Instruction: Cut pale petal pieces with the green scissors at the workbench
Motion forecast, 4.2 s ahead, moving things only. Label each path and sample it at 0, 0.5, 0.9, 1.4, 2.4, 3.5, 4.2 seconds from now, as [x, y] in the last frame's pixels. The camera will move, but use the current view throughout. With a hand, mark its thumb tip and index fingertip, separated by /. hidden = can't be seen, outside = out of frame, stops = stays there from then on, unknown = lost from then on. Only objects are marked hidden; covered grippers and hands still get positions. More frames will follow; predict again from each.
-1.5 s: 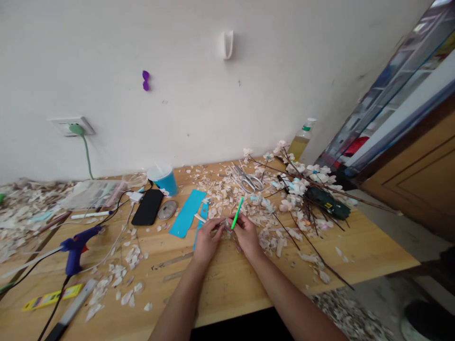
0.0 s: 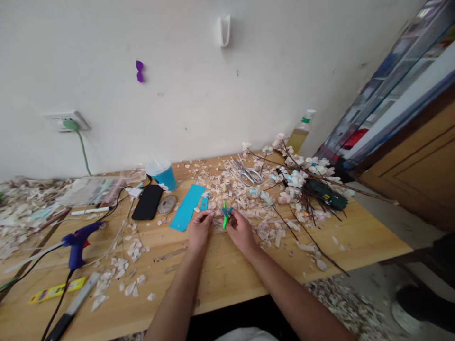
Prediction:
green and blue scissors: [226, 214] [231, 214] [230, 212] [218, 217] stops
pale petal piece: [215, 216] [220, 217] [218, 217] [208, 215] [206, 212] stops
left hand: [215, 213]/[214, 213] [221, 216]/[224, 218] [219, 216]/[217, 214] [211, 214]/[209, 212] [207, 210]/[209, 211] [209, 212]/[209, 209] [207, 210]/[205, 210]

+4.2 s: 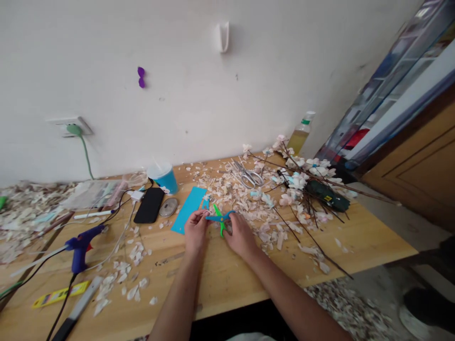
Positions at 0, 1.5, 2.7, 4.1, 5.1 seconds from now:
green and blue scissors: [221, 219] [220, 217] [221, 217] [220, 218] [323, 252]
right hand: [226, 229]/[226, 219] [228, 227]/[227, 224] [229, 228]/[228, 224] [228, 229]/[226, 225] [262, 257]/[263, 248]

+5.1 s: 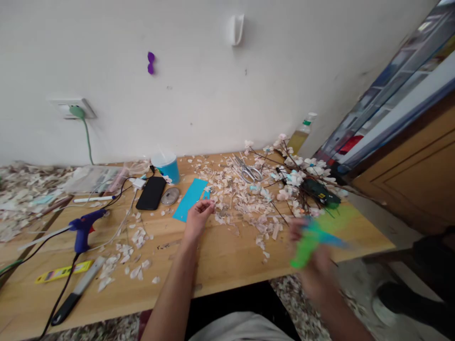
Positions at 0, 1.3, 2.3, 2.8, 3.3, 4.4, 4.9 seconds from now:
green and blue scissors: [316, 237] [350, 261] [236, 193] [237, 201] [235, 203] [221, 207] [224, 204]
pale petal piece: hidden hidden [226, 198] [227, 201] [225, 204] [213, 199] [209, 196]
left hand: [215, 205]/[213, 203] [223, 214]/[228, 207] [224, 199]/[219, 199] [229, 204]/[225, 199] [226, 205]/[221, 204] [216, 200]/[212, 197] [213, 197]/[208, 195]
right hand: [261, 241]/[261, 234] [308, 259]/[305, 248] [228, 200]/[230, 196] [230, 204]/[231, 203] [229, 206]/[229, 203] [228, 217]/[227, 210] [230, 213]/[227, 211]

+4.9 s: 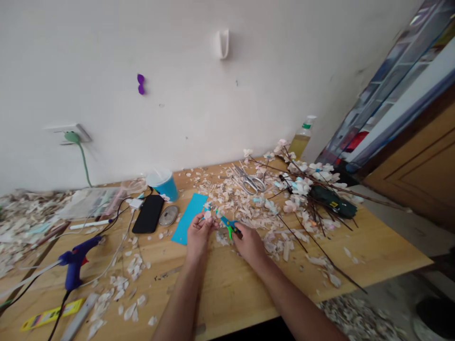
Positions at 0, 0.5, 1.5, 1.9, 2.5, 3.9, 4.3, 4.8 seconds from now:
green and blue scissors: [226, 223] [225, 225] [222, 230] [223, 229] [223, 226] [250, 225] [231, 223] [230, 226]
left hand: [212, 218]/[208, 215] [209, 216]/[209, 217] [217, 222]/[214, 220] [217, 222]/[215, 219] [216, 220]/[217, 220] [209, 217]/[209, 216] [212, 218]/[210, 217] [220, 222]/[211, 211]

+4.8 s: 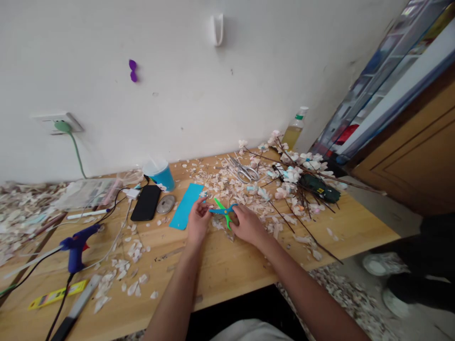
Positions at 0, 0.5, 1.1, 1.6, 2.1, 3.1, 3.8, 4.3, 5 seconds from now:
green and blue scissors: [225, 212] [224, 212] [226, 212] [232, 208] [223, 214] [350, 252] [299, 228] [304, 239] [302, 241]
left hand: [214, 208]/[207, 198] [215, 208]/[207, 200] [218, 211]/[216, 208] [220, 210]/[218, 209] [208, 206]/[208, 204] [231, 224]/[233, 216] [260, 272]/[268, 258] [289, 325]/[293, 308] [274, 316]/[278, 298]
right hand: [233, 222]/[232, 215] [234, 220]/[233, 219] [235, 220]/[233, 221] [230, 218]/[229, 220] [223, 225]/[226, 219] [292, 233]/[294, 213] [290, 239]/[288, 232] [302, 246]/[297, 243] [296, 250]/[288, 238]

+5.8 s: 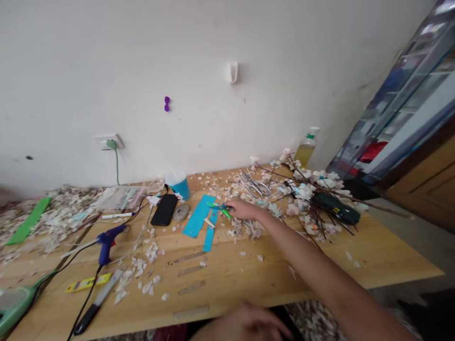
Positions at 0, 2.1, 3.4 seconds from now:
green and blue scissors: [221, 207] [288, 261] [332, 274]
right hand: [228, 213]/[226, 213] [291, 276]/[287, 278] [328, 290]/[313, 270]

